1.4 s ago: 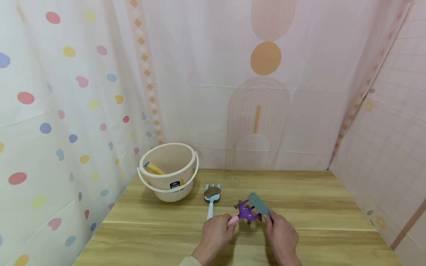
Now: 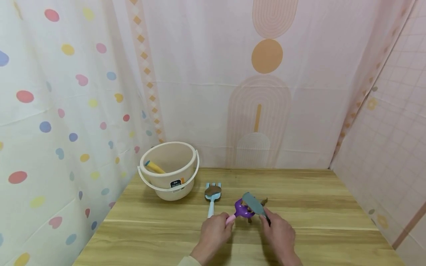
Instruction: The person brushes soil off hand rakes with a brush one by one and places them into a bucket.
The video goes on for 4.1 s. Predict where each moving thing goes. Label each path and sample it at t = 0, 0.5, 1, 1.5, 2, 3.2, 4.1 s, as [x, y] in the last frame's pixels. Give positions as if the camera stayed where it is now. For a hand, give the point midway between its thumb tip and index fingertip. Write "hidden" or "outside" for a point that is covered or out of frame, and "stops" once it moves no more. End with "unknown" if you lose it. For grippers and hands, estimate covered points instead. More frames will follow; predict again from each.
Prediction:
purple hand rake with pink handle: [239, 211] [239, 211] [237, 207] [235, 201] [233, 200] [225, 195] [205, 170]
gray-blue cleaning brush: [257, 208] [264, 203] [268, 198] [260, 201] [261, 198] [277, 197] [276, 200]
left hand: [221, 220] [222, 219] [220, 216] [219, 207] [218, 207] [206, 198] [186, 172]
right hand: [252, 210] [257, 207] [259, 202] [254, 204] [256, 200] [269, 201] [269, 204]

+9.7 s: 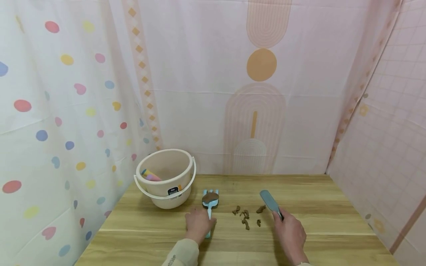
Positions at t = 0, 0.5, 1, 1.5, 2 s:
gray-blue cleaning brush: [272, 205] [272, 205] [271, 205] [268, 203] [247, 206]
left hand: [200, 218] [195, 217] [191, 215] [196, 219] [204, 222]
right hand: [264, 209] [265, 210] [263, 209] [260, 208] [241, 209]

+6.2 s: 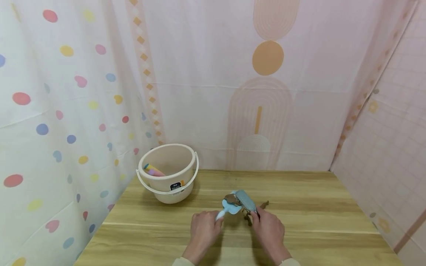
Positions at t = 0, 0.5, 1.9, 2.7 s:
gray-blue cleaning brush: [249, 204] [258, 202] [247, 205] [255, 206]
right hand: [243, 209] [252, 206] [242, 210] [249, 210]

